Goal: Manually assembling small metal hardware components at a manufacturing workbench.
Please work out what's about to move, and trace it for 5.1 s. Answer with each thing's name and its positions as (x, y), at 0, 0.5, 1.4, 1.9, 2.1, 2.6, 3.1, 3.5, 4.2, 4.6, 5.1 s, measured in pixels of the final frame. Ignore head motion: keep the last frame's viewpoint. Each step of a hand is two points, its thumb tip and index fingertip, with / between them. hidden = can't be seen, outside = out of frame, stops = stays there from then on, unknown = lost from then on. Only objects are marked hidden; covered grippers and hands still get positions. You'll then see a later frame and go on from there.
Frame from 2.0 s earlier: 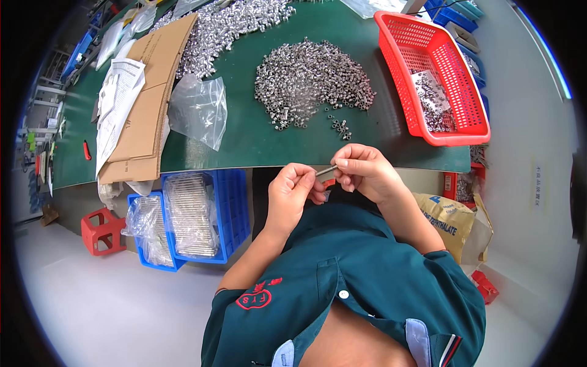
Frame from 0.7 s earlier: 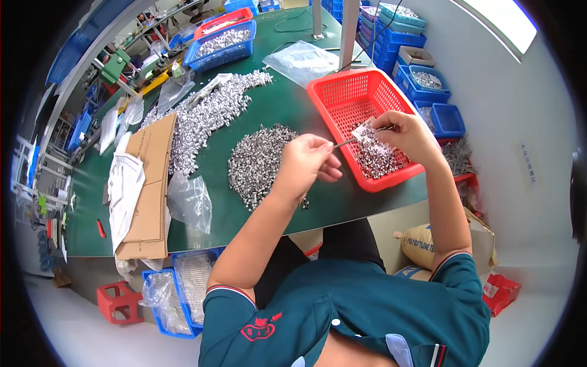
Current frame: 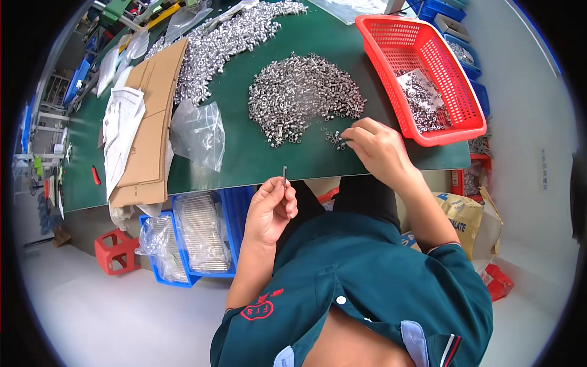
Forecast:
thin metal rod: (284, 176) (288, 177) (293, 177) (302, 182) (305, 181) (323, 186) (324, 194) (323, 192) (331, 188) stops
right hand: (354, 143)/(350, 136) (341, 147)/(335, 144) (380, 139)/(374, 132) (344, 150)/(343, 144) (342, 153)/(341, 147) (334, 181)/(332, 175) (341, 192)/(341, 186) (340, 189)/(338, 184) (335, 190)/(334, 185) (332, 188)/(332, 183) (339, 179)/(332, 181)

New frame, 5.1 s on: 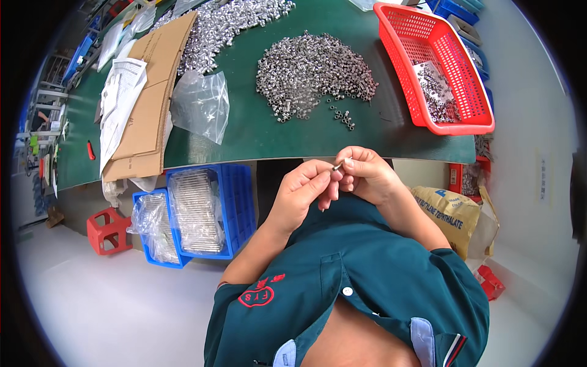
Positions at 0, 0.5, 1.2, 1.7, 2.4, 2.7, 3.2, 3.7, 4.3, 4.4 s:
thin metal rod: (338, 166) (345, 162) hidden hidden (337, 151) (337, 153) (339, 152) (341, 150) (340, 159) (342, 157)
left hand: (326, 171)/(338, 177) (332, 172)/(342, 178) (325, 171)/(332, 172) (323, 169)/(329, 171) (331, 157)/(339, 163) (326, 155)/(329, 157) (304, 151)/(312, 158) (315, 148)/(338, 163) (323, 157)/(341, 171) (328, 163)/(338, 169)
right hand: (347, 160)/(340, 161) (351, 158)/(345, 161) (343, 137)/(349, 133) (341, 136)/(348, 132) (343, 137)/(342, 145) (339, 142)/(340, 149) (339, 136)/(347, 131) (347, 137)/(345, 146) (346, 147)/(345, 161) (342, 156)/(345, 157)

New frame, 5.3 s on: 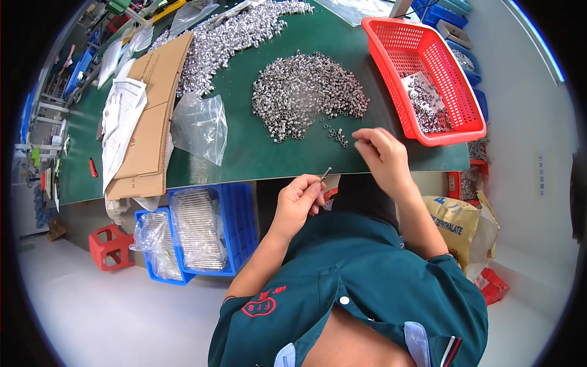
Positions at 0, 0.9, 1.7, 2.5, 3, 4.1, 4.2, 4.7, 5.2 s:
thin metal rod: (325, 175) (326, 174) (330, 182) (330, 187) (323, 174) (330, 184) (328, 181) (327, 178) (319, 175)
right hand: (359, 148)/(357, 138) (352, 158)/(352, 157) (344, 175)/(341, 175) (337, 188)/(339, 181) (352, 155)/(354, 146) (342, 177)/(342, 173) (342, 177)/(343, 172) (338, 178)/(336, 172) (355, 140)/(351, 134)

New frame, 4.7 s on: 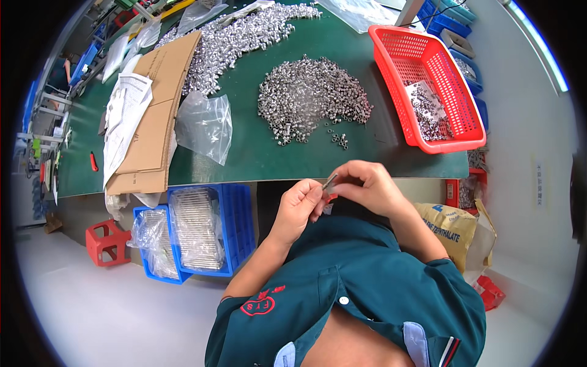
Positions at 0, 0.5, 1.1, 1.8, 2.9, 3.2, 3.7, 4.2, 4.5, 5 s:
right hand: (340, 182)/(338, 176) (358, 146)/(354, 139) (351, 162)/(351, 165) (341, 175)/(340, 178) (358, 140)/(352, 133) (354, 139)/(348, 133) (361, 142)/(362, 136) (343, 169)/(342, 171) (340, 174)/(339, 177) (348, 161)/(346, 152)

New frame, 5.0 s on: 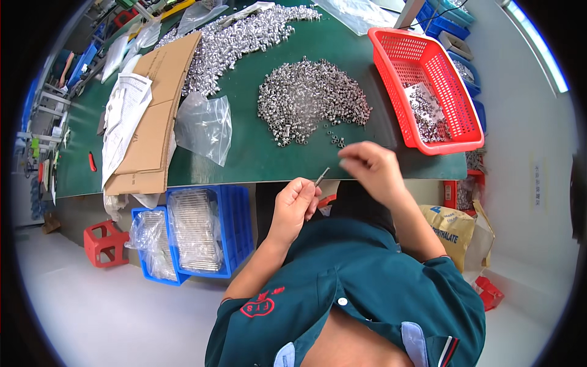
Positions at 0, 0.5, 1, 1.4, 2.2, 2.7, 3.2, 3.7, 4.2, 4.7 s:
thin metal rod: (321, 177) (316, 175) (324, 178) (328, 185) (332, 190) (325, 181) (326, 182) (327, 185) (320, 181) (325, 183)
left hand: (311, 184)/(317, 195) (307, 182)/(313, 193) (314, 184)/(318, 195) (319, 190)/(319, 200) (320, 192)/(322, 204) (314, 188)/(317, 199) stops
right hand: (346, 162)/(345, 154) (353, 140)/(350, 137) (346, 169)/(345, 162) (341, 182)/(339, 176) (338, 195)/(336, 186) (347, 153)/(353, 145) (338, 175)/(339, 172) (339, 182)/(338, 174) (345, 149)/(352, 144) (338, 174)/(338, 171)

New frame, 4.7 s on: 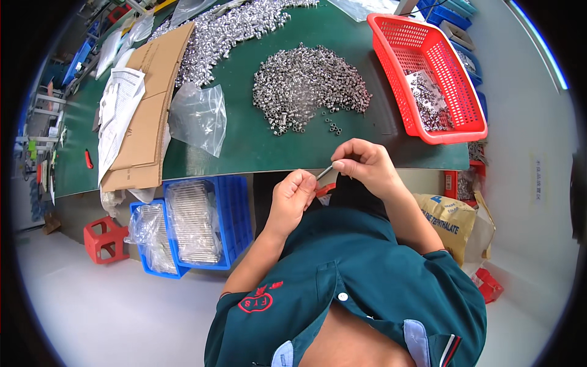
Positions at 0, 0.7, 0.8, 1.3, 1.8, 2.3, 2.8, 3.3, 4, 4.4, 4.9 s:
thin metal rod: (324, 172) (339, 168) (349, 158) (415, 96) (323, 137) (308, 170) (306, 165) (318, 172) (325, 174) (326, 178) (310, 166)
left hand: (312, 176)/(315, 189) (325, 170)/(327, 184) (336, 159)/(337, 173) (405, 92)/(400, 109) (311, 142)/(315, 157) (297, 176)/(302, 188) (295, 172)/(300, 184) (308, 177)/(312, 187) (315, 182)/(317, 191) (317, 183)/(317, 192) (300, 172)/(306, 184)
right hand: (336, 164)/(337, 160) (353, 169)/(352, 154) (367, 157)/(365, 137) (431, 99)/(431, 92) (408, 131)/(412, 124) (344, 143)/(343, 135) (348, 143)/(349, 138) (329, 167)/(329, 164) (337, 167)/(337, 167) (336, 172)/(336, 170) (343, 149)/(343, 140)

